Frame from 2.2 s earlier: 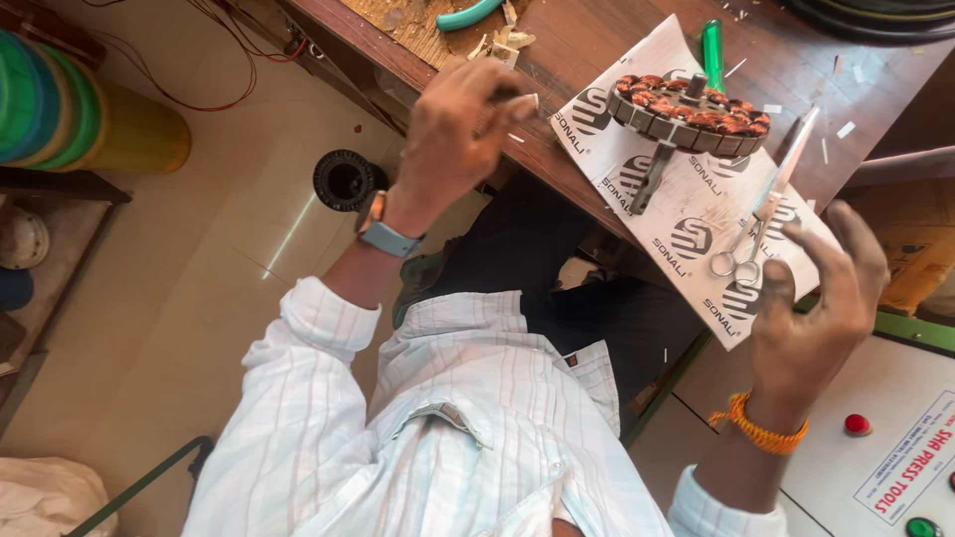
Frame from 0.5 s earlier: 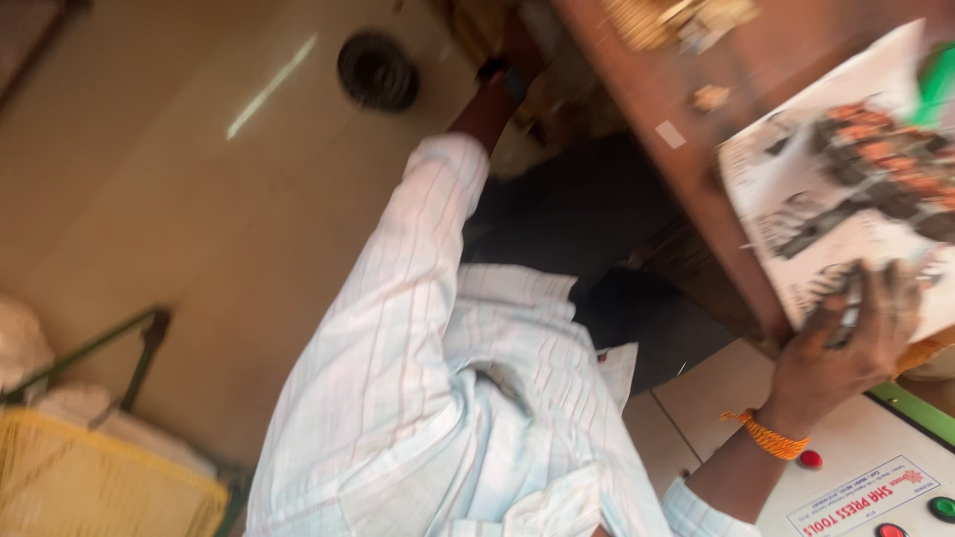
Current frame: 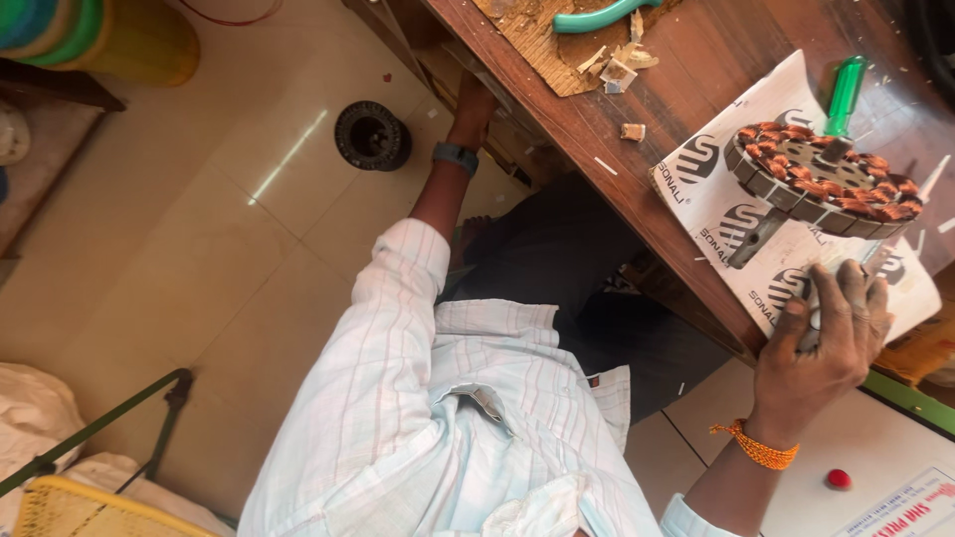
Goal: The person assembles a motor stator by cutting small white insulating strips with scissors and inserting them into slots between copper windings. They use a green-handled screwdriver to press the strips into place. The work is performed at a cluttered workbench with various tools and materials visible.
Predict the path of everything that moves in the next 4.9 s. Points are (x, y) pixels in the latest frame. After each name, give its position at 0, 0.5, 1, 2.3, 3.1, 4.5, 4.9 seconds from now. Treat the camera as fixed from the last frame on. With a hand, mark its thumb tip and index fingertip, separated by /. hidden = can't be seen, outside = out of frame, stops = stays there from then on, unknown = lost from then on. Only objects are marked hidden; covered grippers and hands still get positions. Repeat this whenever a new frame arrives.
steel scissors: (873, 261) (873, 261) (873, 261) (873, 261) (873, 261) (767, 407) (757, 391)
small white insulating paper piece: hidden (607, 70) hidden (702, 314) (732, 351) (838, 359) (824, 355)
left hand: (498, 72)/(503, 58) (603, 84)/(607, 60) (600, 74)/(612, 53) (688, 328)/(696, 309) (735, 361)/(744, 349) (847, 354)/(848, 345) (840, 350)/(827, 341)
right hand: (798, 297)/(813, 273) (807, 288)/(824, 267) (801, 282)/(819, 262) (708, 319)/(706, 311) (742, 358)/(731, 360) (712, 446)/(715, 400) (707, 454)/(694, 381)

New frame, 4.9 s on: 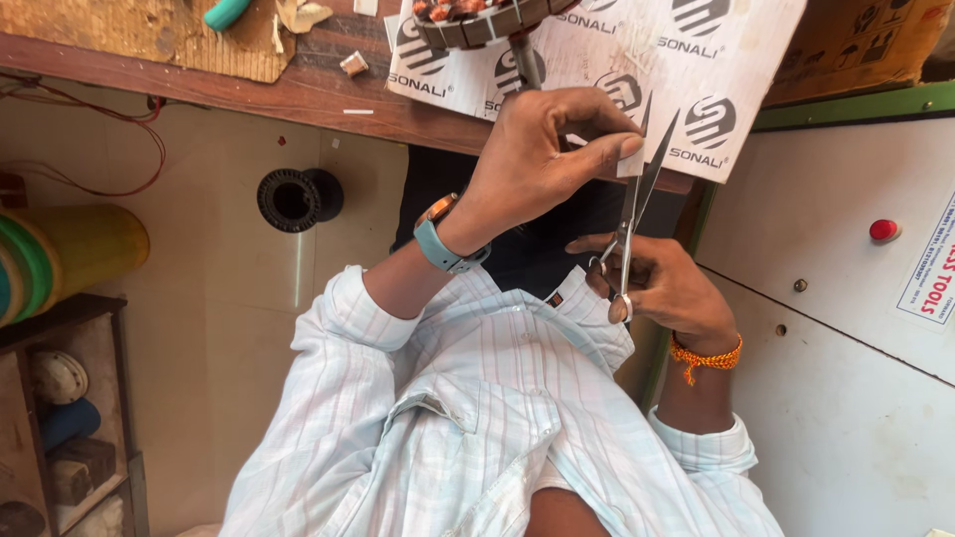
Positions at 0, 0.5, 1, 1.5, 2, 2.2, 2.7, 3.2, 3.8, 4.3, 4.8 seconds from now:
steel scissors: (628, 227) (627, 224) (623, 225) (616, 216) (613, 214) (613, 217) (750, 212) (711, 257) (670, 222) (670, 250) (639, 184)
small white insulating paper piece: (630, 158) (628, 160) (628, 164) (618, 164) (612, 162) (608, 158) (579, 218) (567, 225) (549, 243) (560, 249) (544, 188)
left hand: (635, 144)/(628, 140) (634, 143)/(628, 140) (633, 148)/(627, 148) (624, 146)/(615, 148) (618, 142)/(607, 147) (617, 137)/(605, 141) (575, 220)/(609, 127) (558, 234)/(562, 210) (539, 249)/(545, 234) (539, 254)/(549, 248) (536, 182)/(541, 162)
right hand: (599, 325)/(573, 253) (602, 324)/(573, 249) (602, 325)/(573, 256) (596, 306)/(571, 266) (592, 306)/(577, 270) (596, 303)/(587, 281) (616, 236)/(649, 182) (576, 239)/(615, 210) (560, 251)/(576, 229) (552, 237)/(578, 226) (557, 255)/(554, 212)

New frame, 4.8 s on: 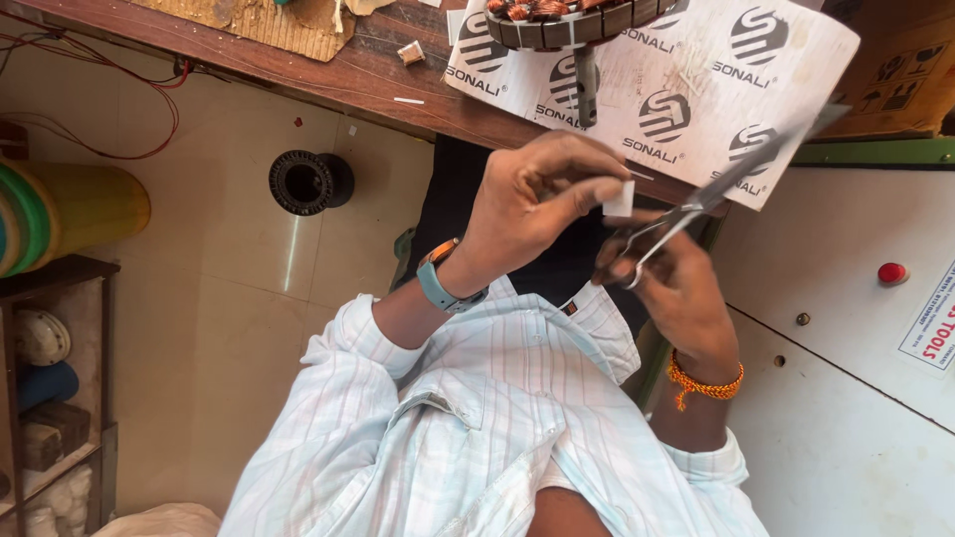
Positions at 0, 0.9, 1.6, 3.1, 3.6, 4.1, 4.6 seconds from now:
steel scissors: (698, 204) (616, 243) (613, 245) (642, 248) (638, 241) (688, 211) (726, 70)
small white insulating paper piece: (619, 198) (605, 180) (595, 173) (639, 172) (629, 174) (596, 149) (562, 172)
left hand: (613, 191)/(620, 173) (605, 163)/(600, 161) (595, 158)/(588, 164) (630, 169)/(629, 163) (625, 162)/(624, 163) (587, 140)/(607, 122) (550, 169)/(549, 160)
right hand: (614, 264)/(609, 222) (602, 352)/(577, 287) (599, 344)/(593, 314) (626, 347)/(606, 287) (620, 336)/(615, 294) (646, 306)/(641, 266) (737, 137)/(746, 95)

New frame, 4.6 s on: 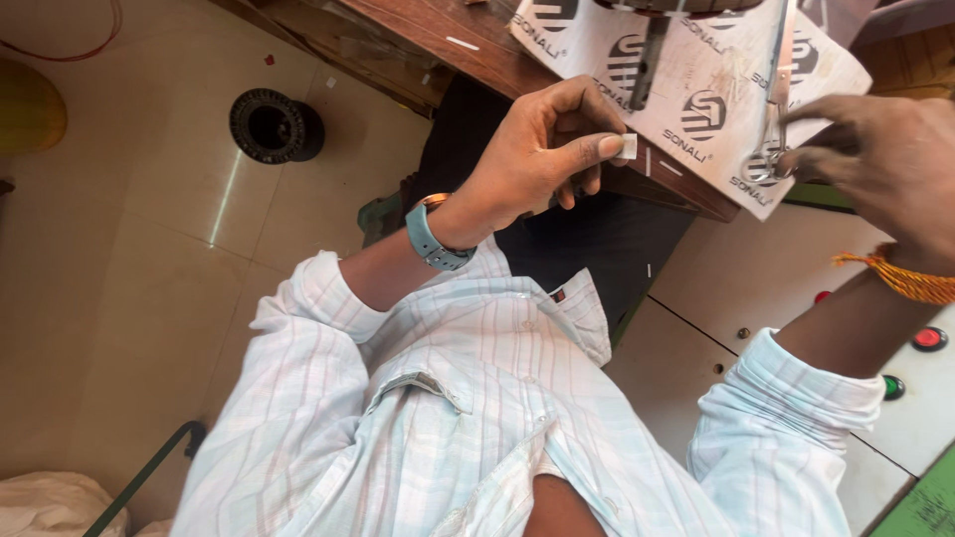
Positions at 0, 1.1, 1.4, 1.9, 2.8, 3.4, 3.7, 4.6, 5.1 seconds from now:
steel scissors: (780, 82) (798, 64) stops
small white insulating paper piece: (627, 146) (681, 167) (680, 158) (683, 141) (728, 122) (663, 130) (667, 137) (654, 113) (673, 115)
left hand: (618, 141)/(613, 133) (678, 167)/(680, 154) (678, 158)/(676, 149) (668, 139)/(678, 125) (716, 134)/(743, 100) (665, 129)/(661, 117) (666, 137)/(658, 126) (656, 108)/(660, 100) (673, 125)/(678, 104)
right hand: (776, 148)/(792, 110) (677, 168)/(701, 170) (680, 160)/(701, 161) (686, 138)/(691, 135) (737, 118)/(749, 94) (658, 135)/(679, 128) (662, 140)/(691, 132) (670, 101)/(662, 95) (658, 122)/(671, 104)

